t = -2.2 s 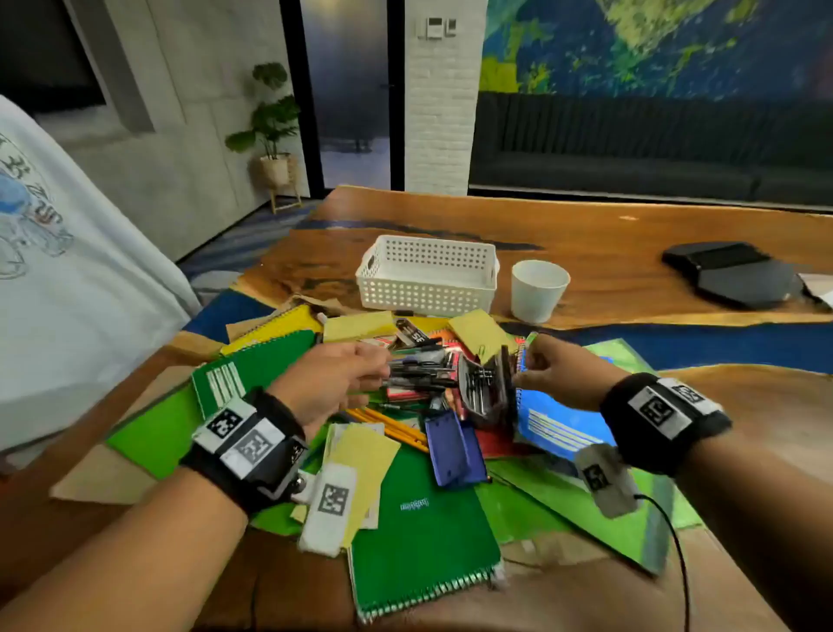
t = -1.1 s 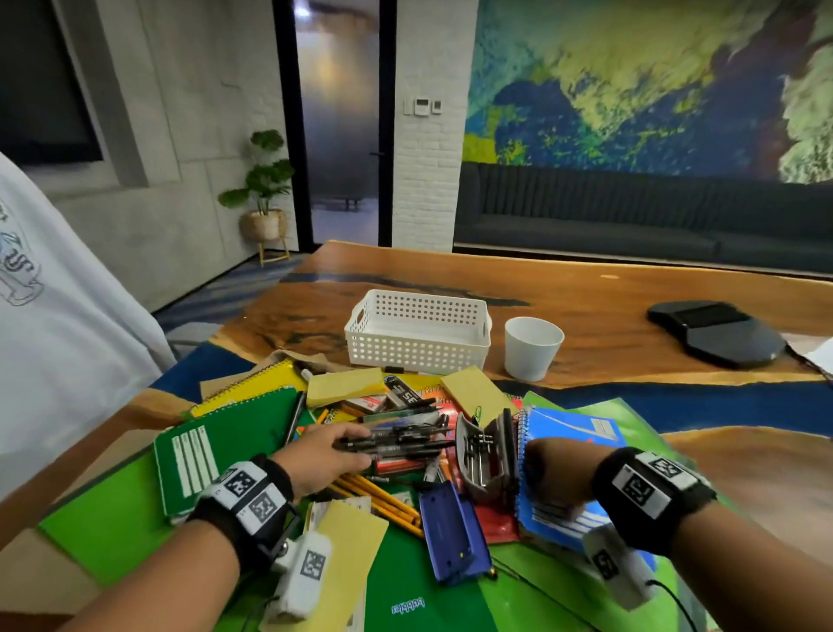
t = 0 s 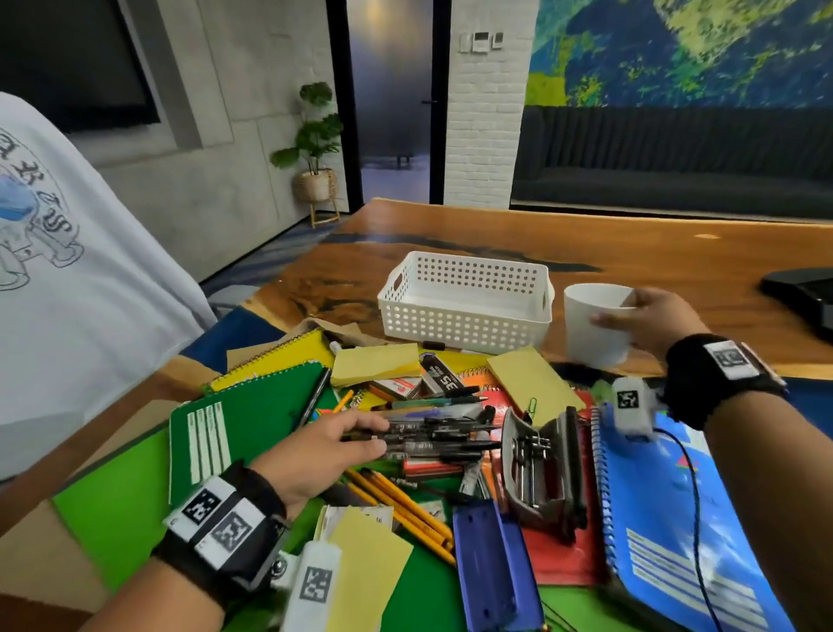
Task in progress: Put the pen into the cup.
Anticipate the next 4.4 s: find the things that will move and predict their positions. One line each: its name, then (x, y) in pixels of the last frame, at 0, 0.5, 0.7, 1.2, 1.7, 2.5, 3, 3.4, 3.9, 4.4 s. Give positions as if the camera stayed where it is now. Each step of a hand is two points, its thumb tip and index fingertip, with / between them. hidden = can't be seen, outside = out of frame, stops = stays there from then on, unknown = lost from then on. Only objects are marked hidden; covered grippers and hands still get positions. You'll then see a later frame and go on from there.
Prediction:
white cup: (599, 323) (594, 352) (580, 360) (567, 368) (577, 364) (582, 387) (581, 380) (590, 373) stops
black-capped pen: hidden hidden hidden hidden (401, 333) (528, 354) (519, 340) (531, 333) (538, 332) (537, 326)
clear pen with black cap: hidden hidden hidden hidden hidden (390, 434) (506, 349) (527, 353) (531, 348) (524, 346)
slim clear ballpoint pen: hidden hidden hidden hidden hidden hidden hidden hidden (419, 321) (534, 339)
left hand: (384, 440)/(392, 424) (389, 440)/(401, 426) (378, 419)/(387, 423) (403, 432)/(392, 435) (374, 337)/(388, 327) (384, 427)/(386, 427) (460, 318)/(462, 305) (370, 394)/(375, 385) (381, 350)/(386, 352) (420, 290)/(424, 274)
right hand: (589, 318)/(618, 323) (610, 358)/(628, 331) (593, 377)/(609, 300) (568, 407)/(576, 307) (570, 419)/(587, 286) (585, 430)/(573, 313) (586, 429)/(576, 306) (593, 418)/(584, 299) (606, 417)/(591, 298) (614, 414)/(588, 301)

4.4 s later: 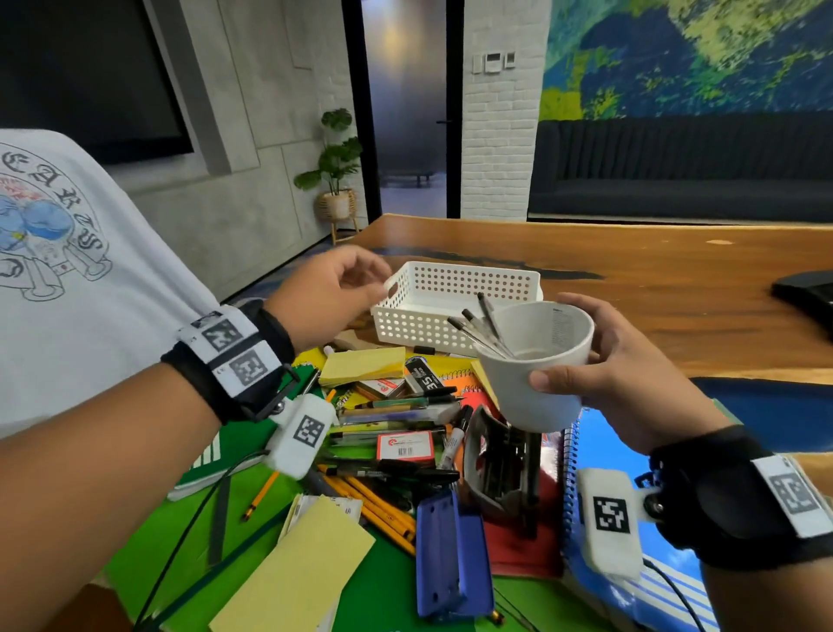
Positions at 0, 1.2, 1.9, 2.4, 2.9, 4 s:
white cup: (536, 365) (536, 362) (560, 354) (540, 364) (577, 334) (522, 361)
black-capped pen: (489, 319) (485, 310) (514, 295) (493, 315) (546, 278) (491, 308)
lavender pen: (384, 416) (475, 329) (508, 312) (480, 323) (522, 284) (480, 328)
dark ballpoint pen: (404, 403) (404, 403) (416, 423) (490, 298) (637, 298) (566, 331)
left hand: (388, 289)/(392, 275) (410, 224)/(413, 230) (400, 421)/(398, 413) (447, 283)/(471, 269) (379, 418)/(378, 420) (482, 284)/(497, 274)
right hand: (549, 399)/(547, 297) (556, 399)/(542, 291) (589, 374)/(569, 285) (547, 386)/(547, 295) (575, 342)/(606, 269) (547, 392)/(536, 289)

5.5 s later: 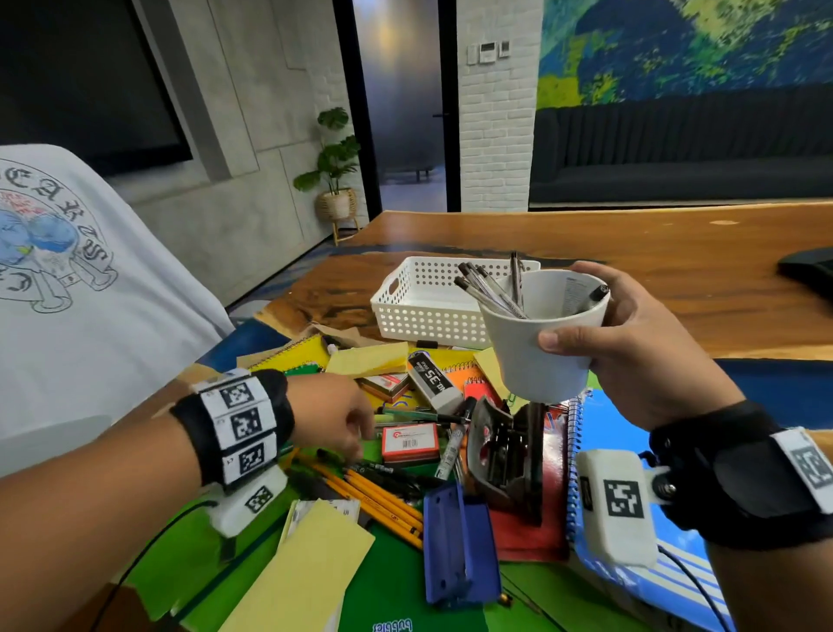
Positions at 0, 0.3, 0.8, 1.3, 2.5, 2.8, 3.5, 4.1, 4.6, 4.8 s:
white cup: (545, 335) (543, 336) (528, 343) (537, 337) (548, 334) (547, 336) (553, 334) (550, 333) (499, 369) (474, 382)
black-capped pen: (515, 281) (513, 282) (503, 286) (513, 282) (526, 274) (525, 277) (531, 275) (531, 273) (469, 305) (445, 318)
dark ballpoint pen: (592, 298) (590, 299) (568, 308) (581, 300) (591, 297) (602, 293) (611, 289) (616, 292) (546, 334) (519, 349)
gray pen with black cap: (391, 472) (401, 469) (445, 276) (485, 292) hidden hidden hidden hidden hidden hidden
black gel pen: hidden hidden (365, 465) (372, 469) (510, 293) (483, 290) (490, 286) (488, 273) (413, 333) hidden
teal pen: hidden hidden (416, 414) (416, 414) (416, 414) (416, 414) (412, 379) (345, 304) (287, 296) (357, 346)
tan wooden pen: hidden hidden hidden hidden hidden hidden (400, 378) (339, 380) (352, 356) (359, 344)
left hand: (368, 456)/(373, 441) (365, 463)/(371, 452) (382, 271)/(389, 259) (347, 449)/(354, 446) (413, 330)/(407, 344) (414, 403)/(419, 382) (408, 383)/(413, 386) (340, 346)/(364, 336) (307, 336)/(316, 292) (360, 340)/(403, 316)
right hand: (557, 354)/(560, 263) (554, 359)/(557, 265) (523, 369)/(542, 275) (544, 357)/(555, 267) (545, 349)/(568, 267) (546, 343)/(566, 269) (548, 342)/(572, 269) (550, 333)/(570, 276) (501, 400)/(500, 309) (471, 414)/(474, 320)

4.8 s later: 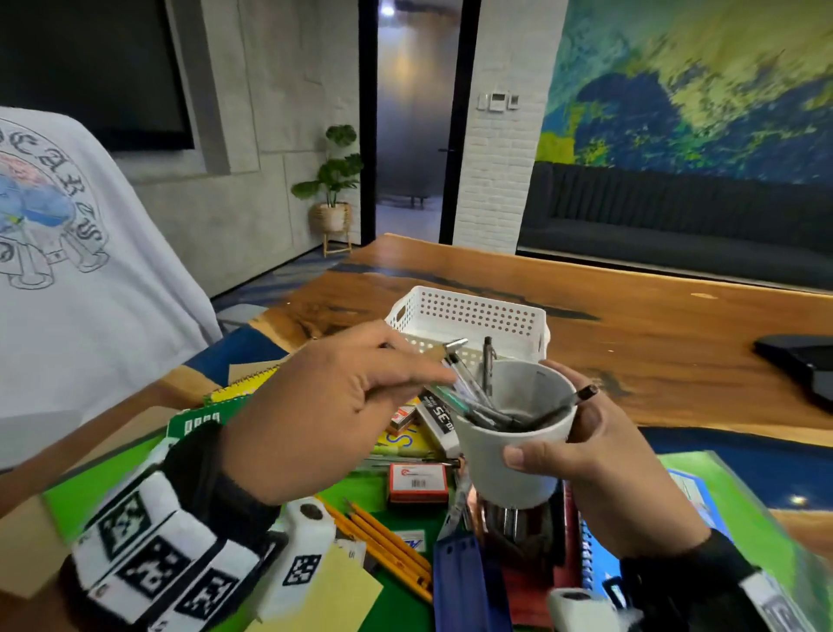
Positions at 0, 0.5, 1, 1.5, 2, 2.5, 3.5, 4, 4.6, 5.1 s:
white cup: (513, 435) (502, 433) (508, 431) (507, 418) (500, 437) (572, 403) (564, 408) (539, 417) (527, 420) (535, 419)
black-capped pen: (488, 366) (483, 362) (491, 357) (491, 336) hidden hidden hidden hidden hidden hidden
lavender pen: hidden hidden hidden hidden (523, 377) (618, 347) (608, 353) (579, 359) (567, 361) (570, 357)
dark ballpoint pen: (562, 408) (560, 402) (564, 400) (566, 383) hidden hidden hidden hidden hidden hidden
teal pen: (458, 403) (475, 384) (475, 394) (479, 369) (527, 423) (604, 382) (594, 385) (565, 399) stops
tan wooden pen: (396, 380) (438, 348) (463, 342) (488, 380) (541, 409) (622, 371) (607, 379) (580, 390) (567, 394) (571, 394)
clear ballpoint pen: hidden hidden hidden hidden hidden hidden (430, 340) (493, 338) (516, 355) (520, 355)
clear ballpoint pen: hidden hidden hidden hidden hidden hidden (428, 323) (536, 281) (496, 262) (528, 344)
left hand: (413, 380)/(465, 364) (424, 347)/(431, 338) (434, 318)/(424, 294) (476, 448)/(469, 359) (601, 324)/(557, 268) (314, 485)/(320, 469) (363, 340)/(373, 345) (465, 263)/(473, 273) (483, 218)/(467, 233) (468, 300)/(472, 309)
right hand: (511, 469)/(514, 371) (506, 450)/(501, 368) (514, 456)/(513, 361) (515, 447)/(516, 351) (508, 457)/(505, 375) (588, 401)/(573, 349) (576, 411)/(568, 352) (547, 427)/(544, 357) stops

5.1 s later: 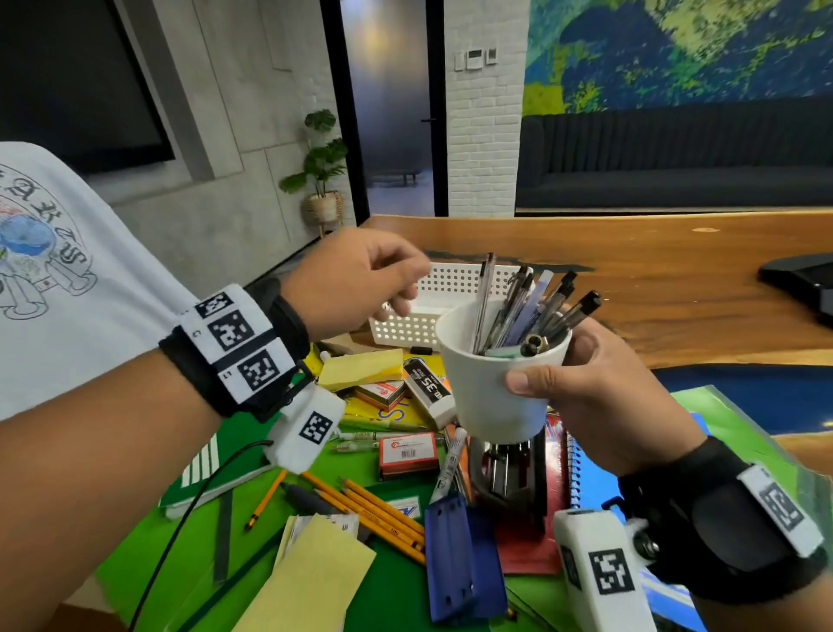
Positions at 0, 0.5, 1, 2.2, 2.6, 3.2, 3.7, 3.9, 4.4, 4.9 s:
white cup: (500, 374) (540, 353) (541, 352) (483, 395) (475, 409) (469, 409) (480, 392) (489, 388) (540, 357) (532, 362)
lavender pen: (528, 308) (575, 292) (576, 293) (504, 323) (504, 323) (502, 324) (501, 324) (510, 319) (566, 290) (557, 301)
teal pen: (505, 351) (552, 325) hidden hidden hidden (497, 374) (520, 359) (530, 355) (591, 323) (580, 333)
tan wooden pen: (534, 344) (574, 320) (572, 322) (502, 366) (515, 360) (526, 350) (553, 334) (564, 328) (619, 304) (605, 314)
clear ballpoint pen: (479, 313) (525, 292) (527, 291) (456, 319) hidden hidden hidden hidden hidden hidden
clear ballpoint pen: (485, 300) (533, 283) (535, 285) (463, 314) hidden hidden hidden hidden hidden hidden
white pen: (357, 446) (352, 402) (348, 361) (506, 353) (521, 350) (476, 341) (463, 305) (468, 314) (521, 283) (514, 290)
transparent click pen: (361, 437) (376, 401) (390, 367) (432, 302) (456, 308) (487, 316) (452, 287) (471, 301) (516, 283) (509, 293)
lime green pen: (380, 425) (380, 425) (380, 425) (380, 425) hidden hidden hidden hidden (388, 420) (408, 279)
left hand: (422, 264)/(430, 273) (370, 454)/(367, 437) (354, 378)/(339, 392) (439, 285)/(442, 276) (497, 364)/(511, 336) (487, 353)/(470, 351) (474, 304)/(462, 294) (477, 303)/(480, 288) (359, 428)/(365, 411) (391, 286)/(394, 284)
right hand: (509, 383)/(503, 317) (544, 359)/(543, 301) (542, 364)/(546, 305) (480, 400)/(477, 341) (473, 400)/(467, 361) (474, 408)/(468, 335) (499, 394)/(488, 324) (508, 383)/(497, 323) (559, 343)/(546, 301) (547, 351)/(540, 311)

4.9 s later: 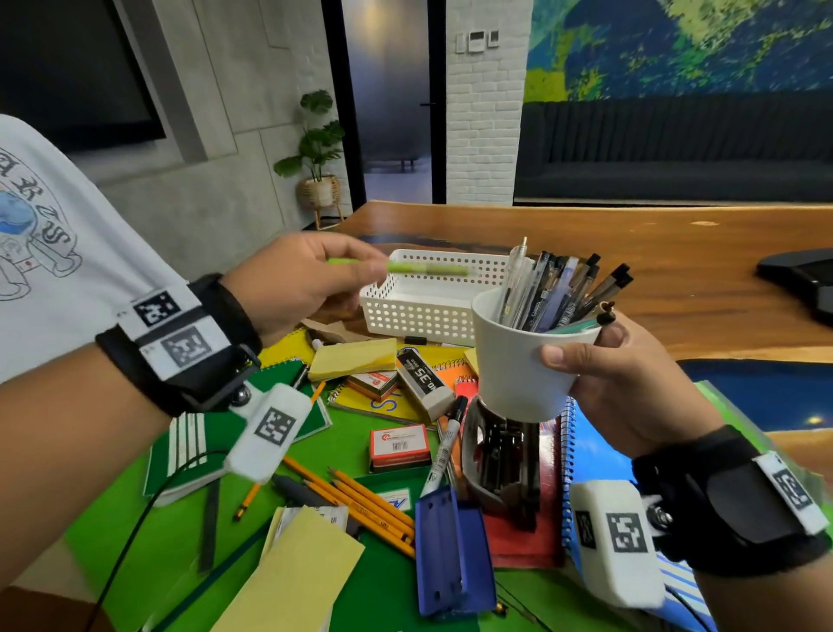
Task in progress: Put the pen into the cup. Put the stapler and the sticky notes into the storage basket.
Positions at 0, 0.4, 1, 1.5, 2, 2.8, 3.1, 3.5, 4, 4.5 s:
white cup: (531, 357) (505, 375) (482, 356) (511, 283) (558, 320) (527, 321) stops
lavender pen: (557, 293) (528, 299) (534, 293) (567, 236) hidden hidden hidden hidden hidden hidden
teal pen: (579, 326) (550, 336) (571, 327) hidden hidden hidden hidden hidden hidden hidden
tan wooden pen: (605, 308) (584, 311) hidden hidden hidden hidden hidden hidden hidden hidden
white pen: (513, 280) (480, 288) hidden hidden hidden hidden hidden hidden hidden hidden
transparent click pen: (508, 284) (474, 291) hidden hidden hidden hidden hidden hidden hidden hidden
lime green pen: (404, 267) (444, 269) (487, 277) (520, 221) (566, 278) (536, 284) stops
dark green pencil: (211, 576) (211, 576) (211, 576) (211, 576) (211, 576) (211, 576) (211, 576) (194, 590) (307, 425) (314, 424)
gray metal hole punch: (500, 461) (500, 461) (500, 461) (500, 461) (500, 461) (500, 461) (500, 461) (500, 461) (500, 461) (515, 428)
yellow sticky notes: (293, 572) (293, 572) (293, 572) (293, 572) (293, 572) (293, 572) (293, 572) (293, 572) (293, 572) (225, 601)
left hand: (385, 274)/(389, 272) (461, 262)/(457, 265) (483, 421)/(476, 319) (320, 314)/(343, 313) (219, 349)/(266, 342) (228, 293)/(238, 303) (263, 461)/(247, 448) (242, 570)/(218, 554) (337, 402)/(310, 410) (320, 575)/(313, 513)
right hand: (546, 344)/(538, 303) (525, 368)/(508, 311) (501, 360)/(474, 330) (518, 275)/(523, 239) (543, 307)/(571, 302) (543, 303)/(578, 262) (471, 370)/(477, 341) (435, 412)/(442, 379) (498, 380)/(503, 359) (529, 398)/(520, 386)

